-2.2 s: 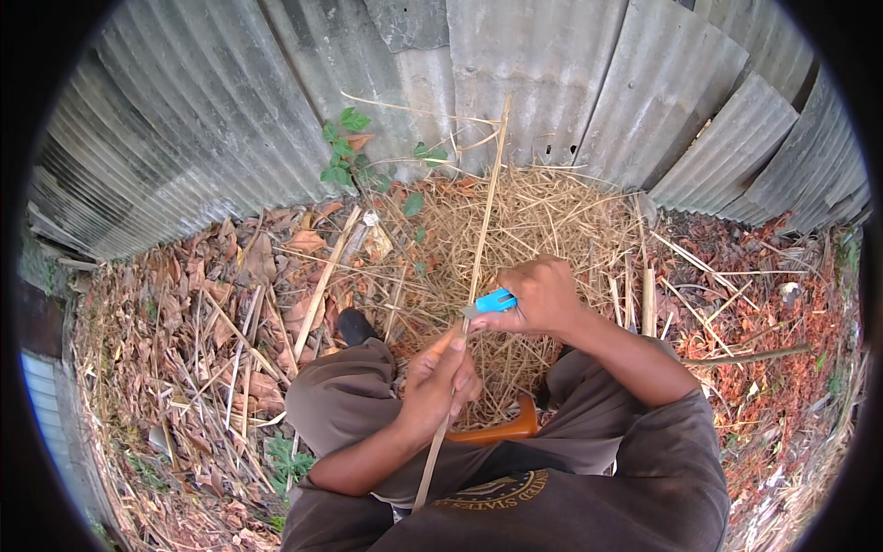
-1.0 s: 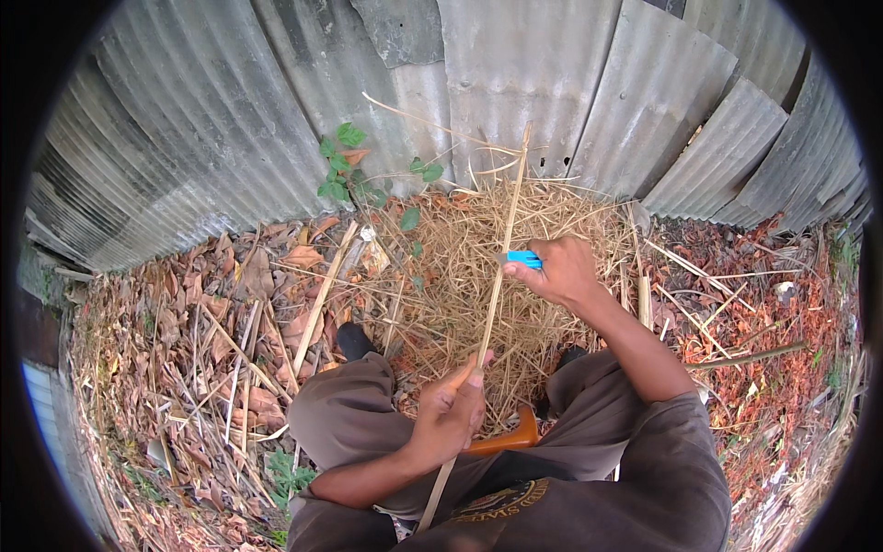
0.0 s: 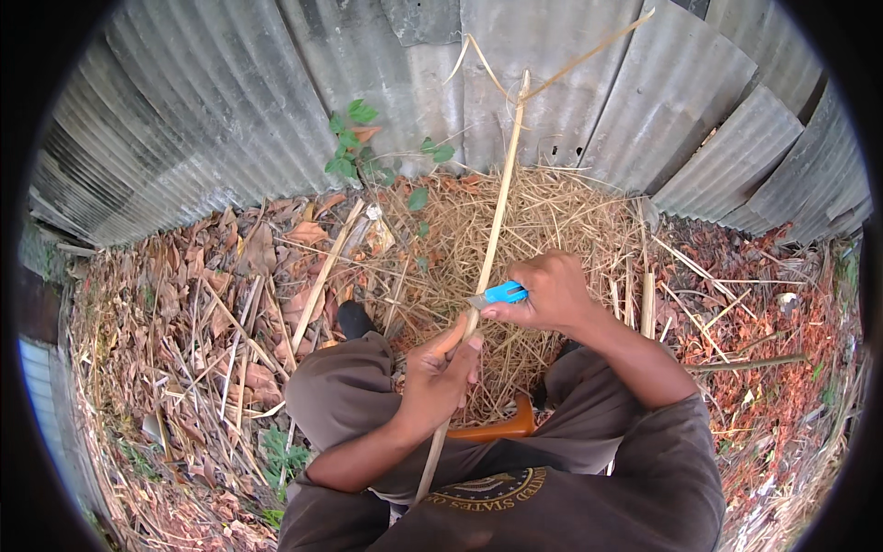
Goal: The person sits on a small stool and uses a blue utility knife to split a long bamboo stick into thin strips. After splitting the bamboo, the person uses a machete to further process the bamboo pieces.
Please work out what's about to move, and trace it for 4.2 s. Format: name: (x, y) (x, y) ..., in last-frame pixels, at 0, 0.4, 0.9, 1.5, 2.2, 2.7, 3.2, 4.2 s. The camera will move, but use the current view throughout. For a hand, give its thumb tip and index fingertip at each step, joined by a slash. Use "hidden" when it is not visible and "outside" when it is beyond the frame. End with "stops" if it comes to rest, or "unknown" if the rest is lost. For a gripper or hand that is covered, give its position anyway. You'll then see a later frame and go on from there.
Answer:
long bamboo stick: (481, 287) (479, 305) (515, 302) (496, 297) (487, 284) (526, 311) (491, 304) (510, 303)
blue utility knife: (506, 293) (511, 282) (567, 205) (588, 207) (509, 288) (596, 193) (541, 228) (613, 195)
left hand: (478, 341)/(480, 317) (480, 347)/(482, 320) (500, 373)/(501, 342) (487, 356)/(486, 325) (477, 349)/(474, 317) (494, 379)/(499, 349) (474, 357)/(478, 323) (491, 364)/(494, 334)
right hand: (483, 318)/(529, 294) (486, 309)/(533, 280) (545, 206)/(578, 211) (565, 197)/(586, 224) (487, 310)/(533, 286) (568, 192)/(599, 219) (511, 249)/(552, 247) (585, 180)/(603, 213)

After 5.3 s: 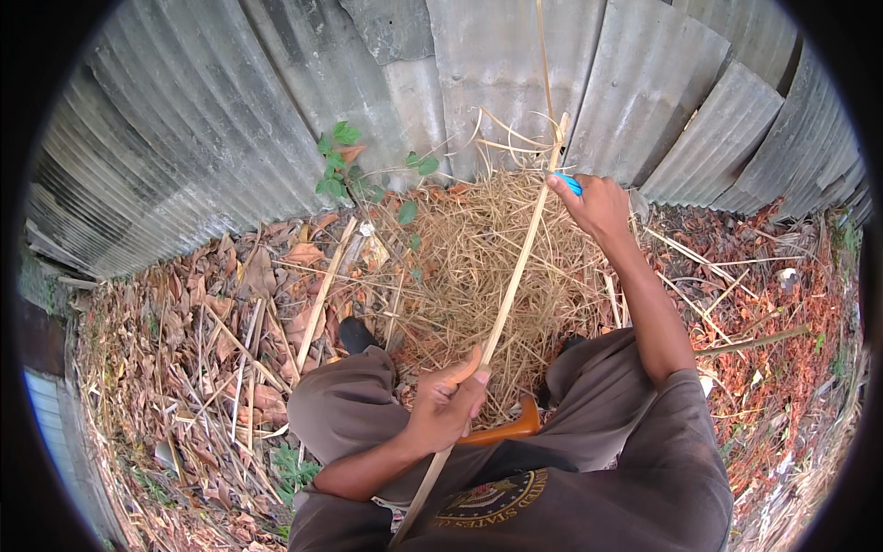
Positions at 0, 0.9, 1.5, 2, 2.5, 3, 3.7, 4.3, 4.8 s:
long bamboo stick: (502, 315) (504, 315) (494, 315) (427, 320) (386, 216) (425, 274) (418, 256) (341, 265) (370, 274)
blue utility knife: (568, 184) (568, 179) (579, 190) (659, 315) hidden hidden hidden hidden hidden
machete: hidden hidden hidden hidden (630, 365) (630, 365) (628, 370) (602, 315) (554, 233)
left hand: (479, 371)/(492, 353) (485, 375)/(493, 346) (483, 352)/(487, 325) (439, 316)/(441, 282) (316, 203)/(348, 193) (399, 233)/(401, 269) (379, 191)/(397, 207) (260, 194)/(298, 234) (332, 218)/(355, 250)
right hand: (535, 192)/(570, 214) (547, 182)/(576, 194) (575, 166)/(589, 211) (655, 318)/(654, 325) (566, 440)/(567, 439) (579, 460)/(583, 463) (624, 424)/(641, 417) (644, 387)/(644, 390) (541, 305)/(548, 318)

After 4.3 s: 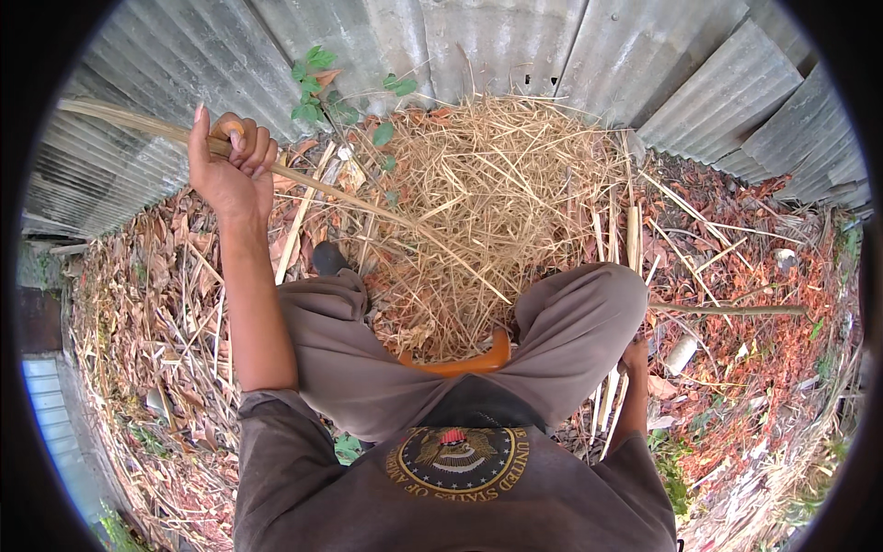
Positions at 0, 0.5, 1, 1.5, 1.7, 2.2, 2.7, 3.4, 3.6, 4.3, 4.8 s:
long bamboo stick: (283, 171) (316, 181) (307, 179) (305, 185) (309, 179) (331, 181) (336, 192) (325, 194) (275, 170) (353, 189) (345, 186)
machete: (587, 252) (537, 155) (456, 267) (454, 273) (449, 254) (458, 274) (449, 278) (438, 268) (456, 229) (467, 203) (477, 205)
left hand: (204, 109)/(238, 142) (279, 126)/(302, 157) (250, 119)/(274, 146) (243, 124)/(270, 148) (256, 113)/(280, 145) (275, 100)/(296, 134) (287, 100)/(307, 135) (278, 107)/(291, 141) (221, 106)/(236, 149) (307, 110)/(319, 139) (296, 104)/(306, 140)
right hand: (625, 336)/(626, 339) (508, 222)/(516, 239) (448, 294)/(455, 294) (446, 303)/(452, 309) (445, 289)/(451, 296) (458, 305)/(467, 314) (445, 303)/(449, 310) (439, 304)/(443, 307) (444, 277)/(449, 282) (444, 261)/(456, 272) (451, 255)/(457, 263)

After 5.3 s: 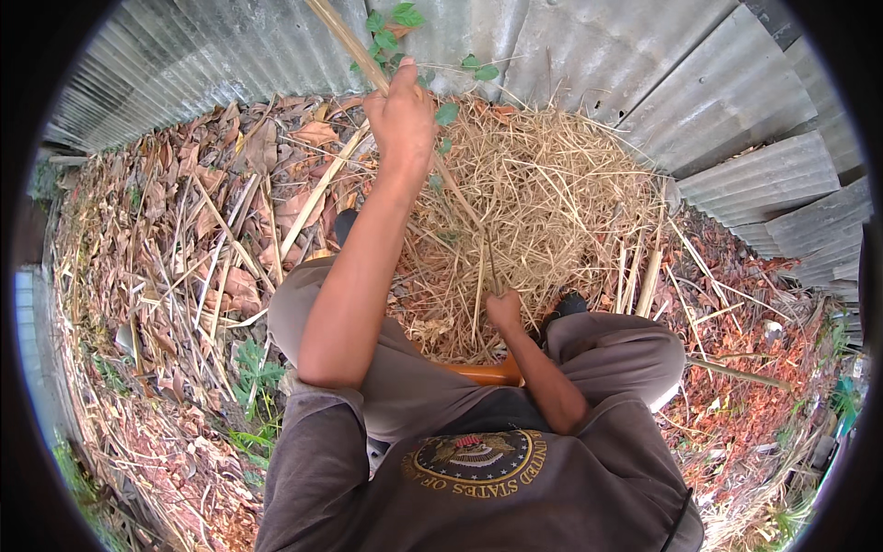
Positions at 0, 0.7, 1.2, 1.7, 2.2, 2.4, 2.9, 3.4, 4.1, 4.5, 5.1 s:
long bamboo stick: (437, 163) (454, 178) (451, 178) (450, 179) (450, 184) (451, 182) (454, 180) (415, 105) (431, 163) (432, 167) (399, 59)
machete: (494, 269) (500, 260) (521, 212) (506, 233) (506, 221) (504, 219) (504, 220) (487, 276) (489, 271) (574, 214) (524, 224)
left hand: (402, 69)/(402, 109) (439, 89)/(439, 131) (411, 80)/(429, 122) (410, 84)/(428, 121) (415, 82)/(433, 120) (414, 81)/(433, 120) (421, 82)/(438, 123) (422, 91)/(438, 129) (392, 63)/(405, 100) (364, 65)/(406, 100) (388, 79)/(431, 118)
right hand: (486, 293)/(489, 297) (493, 289)/(498, 297) (500, 274)/(511, 288) (489, 281)/(498, 296) (493, 272)/(499, 285) (490, 273)/(498, 288) (491, 271)/(495, 282) (485, 311)/(487, 319) (483, 305)/(482, 311) (533, 264)/(534, 271) (497, 283)/(503, 294)

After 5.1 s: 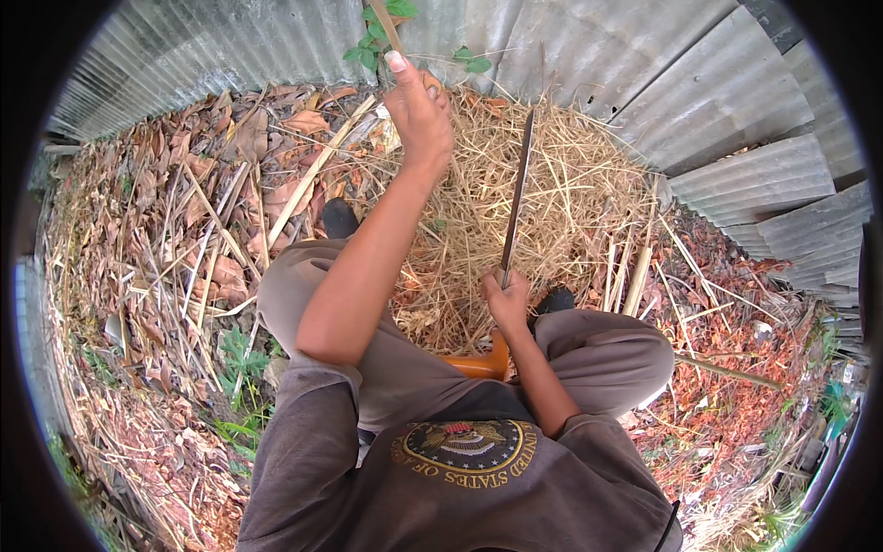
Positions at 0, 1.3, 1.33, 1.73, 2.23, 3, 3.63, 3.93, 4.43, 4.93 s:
long bamboo stick: (393, 41) (430, 107) (428, 108) (391, 73) (391, 73) (406, 74) (423, 82) (407, 95) (419, 115) (370, 105)
machete: (515, 214) (478, 247) (481, 234) (466, 268) (505, 237) (470, 257) (474, 248) (483, 242) (477, 247) (476, 258)
left hand: (381, 61)/(423, 101) (455, 99)/(453, 141) (449, 98)/(452, 140) (398, 52)/(424, 90) (397, 61)/(421, 107) (414, 86)/(435, 126) (440, 65)/(435, 115) (431, 80)/(426, 124) (430, 104)/(439, 142) (380, 102)/(406, 134)
right hand: (486, 273)/(491, 285) (479, 286)/(482, 294) (480, 283)/(484, 292) (464, 306)/(469, 311) (486, 288)/(490, 294) (465, 302)/(468, 307) (470, 293)/(472, 300) (472, 286)/(476, 291) (471, 288)/(474, 296) (467, 294)/(469, 301)

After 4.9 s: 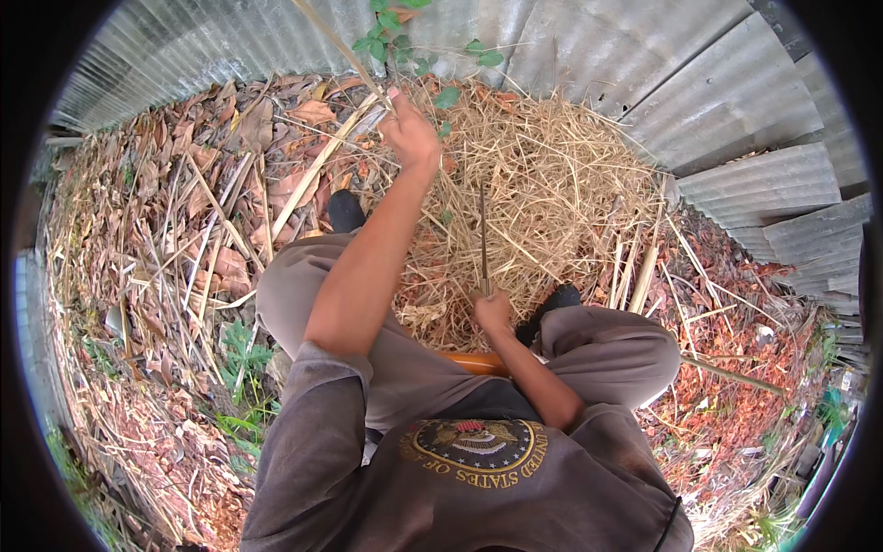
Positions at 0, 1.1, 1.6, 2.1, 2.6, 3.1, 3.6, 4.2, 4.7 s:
long bamboo stick: (381, 95) (401, 97) (403, 95) (408, 102) (401, 97) (394, 93) (397, 87) (421, 48) (431, 80)
machete: (484, 254) (472, 258) (471, 268) (536, 222) (534, 201) (488, 241) (478, 258) (494, 226) (487, 226)
left hand: (391, 93)/(418, 126) (408, 89)/(433, 128) (411, 87)/(434, 126) (408, 88)/(431, 126) (408, 87)/(427, 127) (403, 90)/(424, 128) (407, 76)/(420, 117) (440, 30)/(447, 92) (439, 63)/(439, 115)
right hand: (475, 290)/(476, 297) (477, 299)/(479, 303) (477, 298)/(478, 304) (487, 282)/(490, 292) (494, 276)/(498, 287) (479, 291)/(483, 297) (472, 297)/(479, 301) (479, 276)/(483, 282) (475, 270)/(479, 277)

